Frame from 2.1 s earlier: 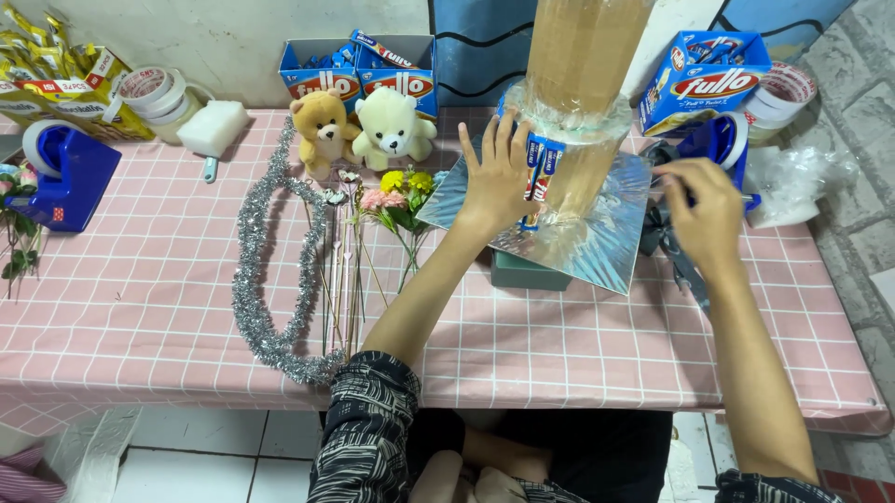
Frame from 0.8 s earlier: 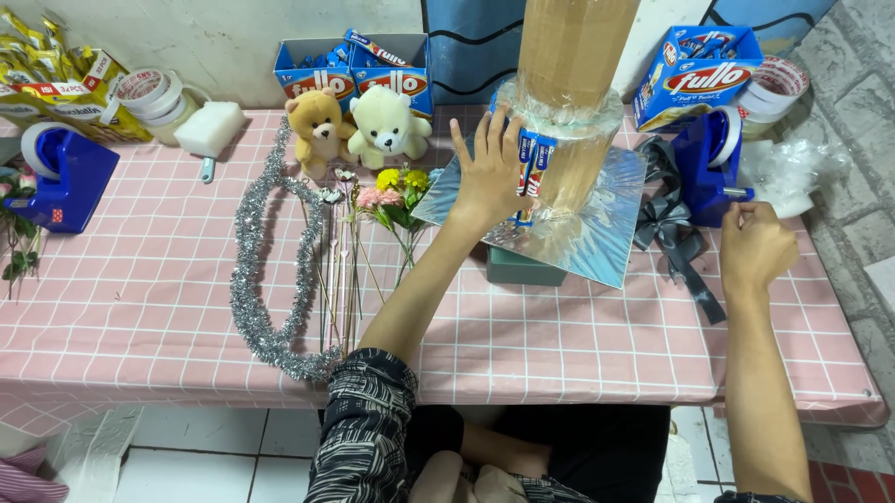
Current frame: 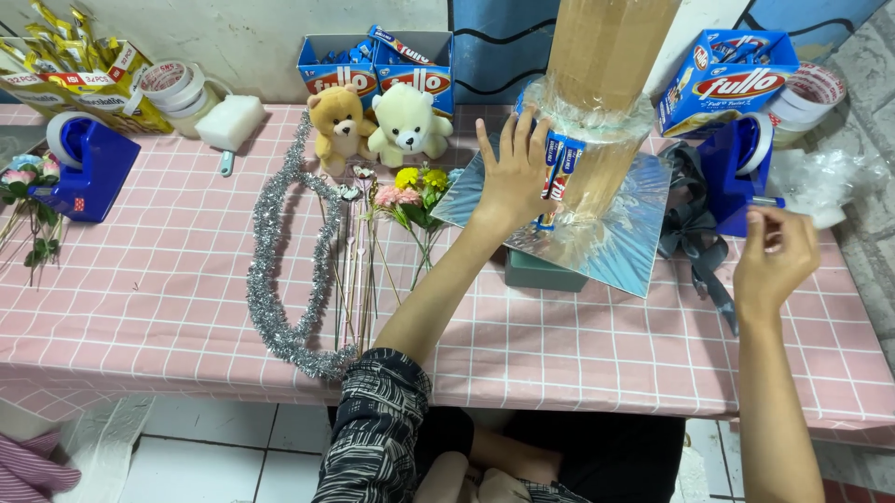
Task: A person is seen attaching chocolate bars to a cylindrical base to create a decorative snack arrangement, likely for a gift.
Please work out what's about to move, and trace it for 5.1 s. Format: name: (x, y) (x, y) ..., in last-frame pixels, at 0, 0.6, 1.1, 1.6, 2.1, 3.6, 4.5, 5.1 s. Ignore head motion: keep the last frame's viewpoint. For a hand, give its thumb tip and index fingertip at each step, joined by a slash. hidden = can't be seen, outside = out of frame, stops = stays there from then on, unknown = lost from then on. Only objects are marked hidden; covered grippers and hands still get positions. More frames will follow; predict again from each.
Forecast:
right hand: (757, 209)/(753, 209) (586, 240)/(576, 218) (562, 231)/(566, 206) (564, 238)/(568, 217) (547, 223)/(571, 204) (575, 218)/(591, 203) (632, 271)/(610, 258) (598, 299)/(599, 272)

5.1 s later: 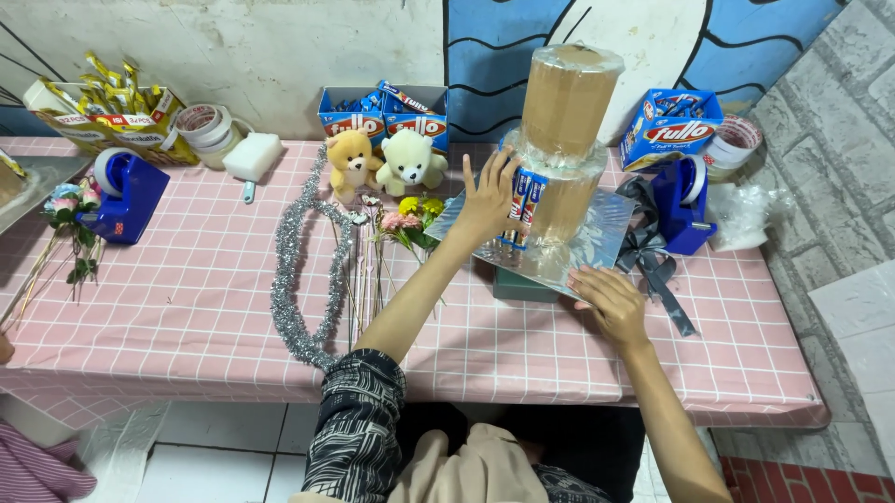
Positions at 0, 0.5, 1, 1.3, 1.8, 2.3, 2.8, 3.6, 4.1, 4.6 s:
blue Fullo snack bar: (404, 98) (404, 98) (404, 98) (404, 98) (440, 63) (562, 225) (559, 244) (535, 226) stops
left hand: (530, 237)/(518, 159) (530, 243)/(527, 165) (493, 167)/(476, 124) (430, 97)/(415, 89) (448, 86)/(448, 68) (539, 240)/(554, 233) (528, 259)/(548, 239) (528, 200)/(534, 175) (540, 244)/(531, 177) (536, 242)/(531, 177)
right hand: (567, 306)/(567, 284) (553, 317)/(556, 296) (575, 346)/(553, 296) (576, 346)/(552, 300) (580, 334)/(554, 297) (604, 278)/(610, 247) (581, 240)/(586, 229) (553, 200)/(552, 199) (546, 194)/(555, 187) (551, 210)/(571, 172)

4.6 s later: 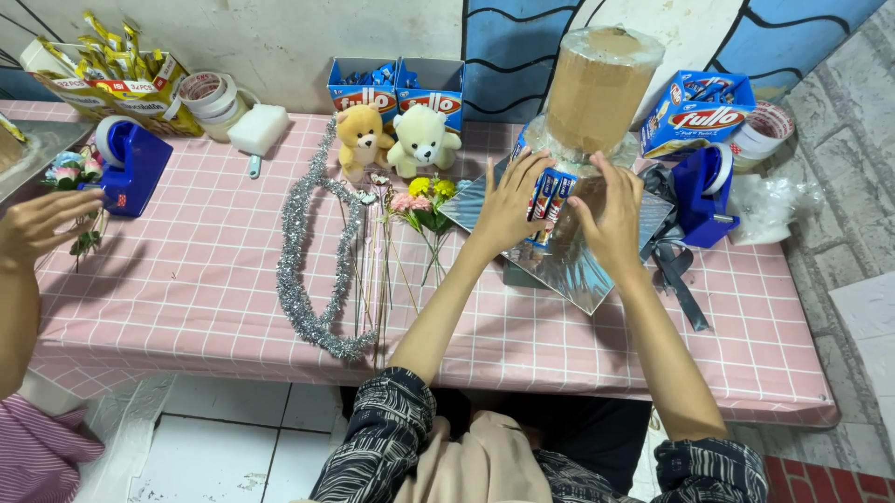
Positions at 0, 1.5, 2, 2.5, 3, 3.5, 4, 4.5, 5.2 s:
right hand: (572, 196)/(597, 156) (725, 223)/(726, 228) (712, 216)/(761, 187) (571, 178)/(577, 174) (566, 175)/(572, 173) (563, 172)/(572, 164) (553, 240)/(559, 197) (739, 214)/(733, 208) (726, 207)/(725, 214)

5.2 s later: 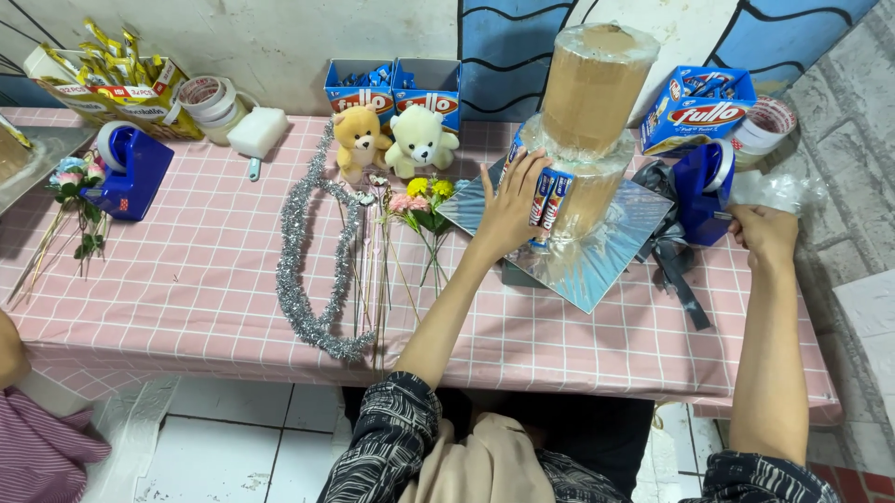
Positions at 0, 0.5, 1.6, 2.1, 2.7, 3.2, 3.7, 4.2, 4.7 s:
left hand: (548, 233)/(547, 161) (548, 235)/(546, 161) (547, 236)/(548, 160) (545, 237)/(548, 160) (542, 235)/(548, 160) (546, 237)/(546, 160) (549, 236)/(547, 159) (548, 236)/(549, 159) (555, 233)/(564, 142)
right hand: (728, 205)/(727, 213) (728, 230)/(731, 230) (563, 265)/(564, 229) (554, 245)/(563, 228) (554, 246)/(568, 232) (552, 235)/(596, 223) (576, 243)/(592, 233) (586, 322)/(577, 268) (591, 307)/(586, 266)

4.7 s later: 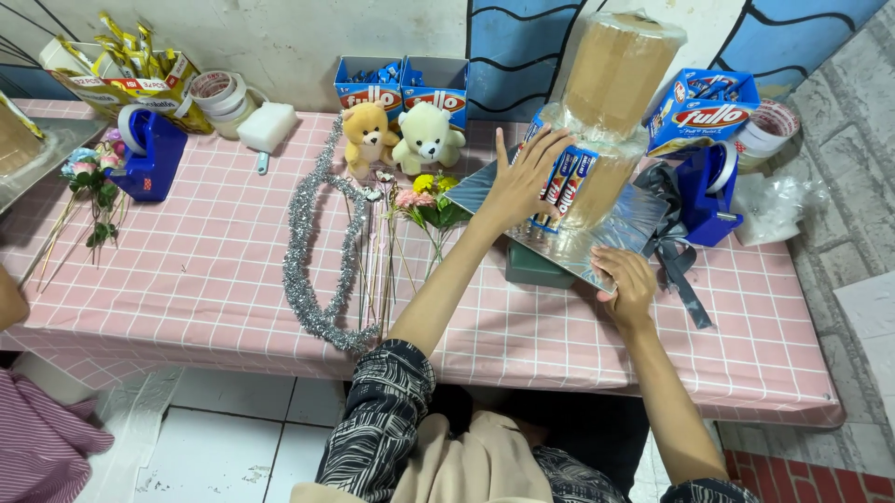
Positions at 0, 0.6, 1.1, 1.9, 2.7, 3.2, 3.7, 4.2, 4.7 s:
blue Fullo snack bar: hidden hidden hidden hidden (485, 118) (563, 236) (555, 201) stops
left hand: (562, 227)/(573, 137) (537, 224)/(537, 141) (541, 174)/(537, 128) (426, 69)/(411, 85) (487, 110)/(493, 105) (573, 224)/(570, 198) (545, 186)/(551, 153) (549, 195)/(551, 155) (556, 211)/(548, 154)
right hand: (597, 300)/(592, 260) (548, 302)/(558, 265) (551, 325)/(548, 271) (568, 301)/(551, 269) (556, 261)/(552, 247) (556, 240)/(564, 236) (550, 213)/(573, 186) (546, 214)/(556, 209) (557, 221)/(562, 224)

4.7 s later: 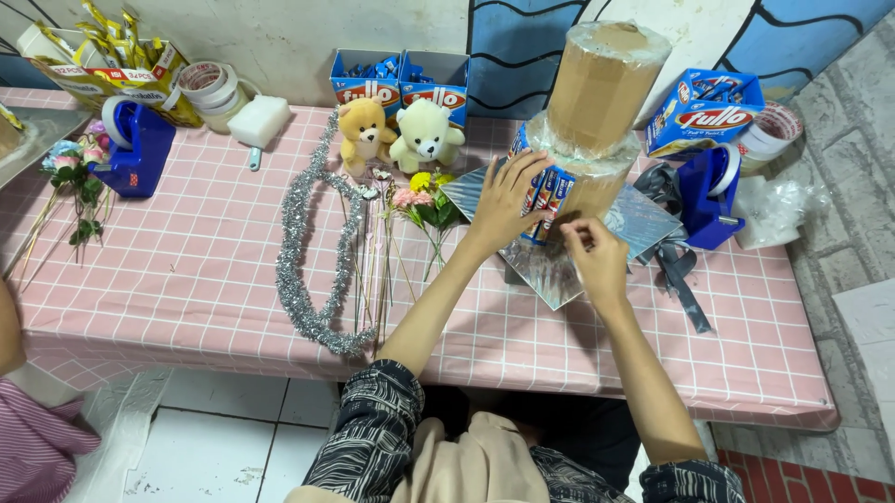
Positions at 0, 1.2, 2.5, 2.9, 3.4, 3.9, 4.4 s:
left hand: (558, 218)/(551, 160) (552, 211)/(548, 162) (549, 212)/(547, 162) (550, 216)/(548, 162) (549, 216)/(547, 162) (551, 218)/(548, 163) (558, 244)/(546, 162)
right hand: (558, 228)/(564, 231) (727, 205)/(733, 220) (698, 229)/(715, 212) (588, 191)/(592, 186) (559, 180)/(566, 178) (562, 171)/(583, 150) (559, 171)/(568, 172)

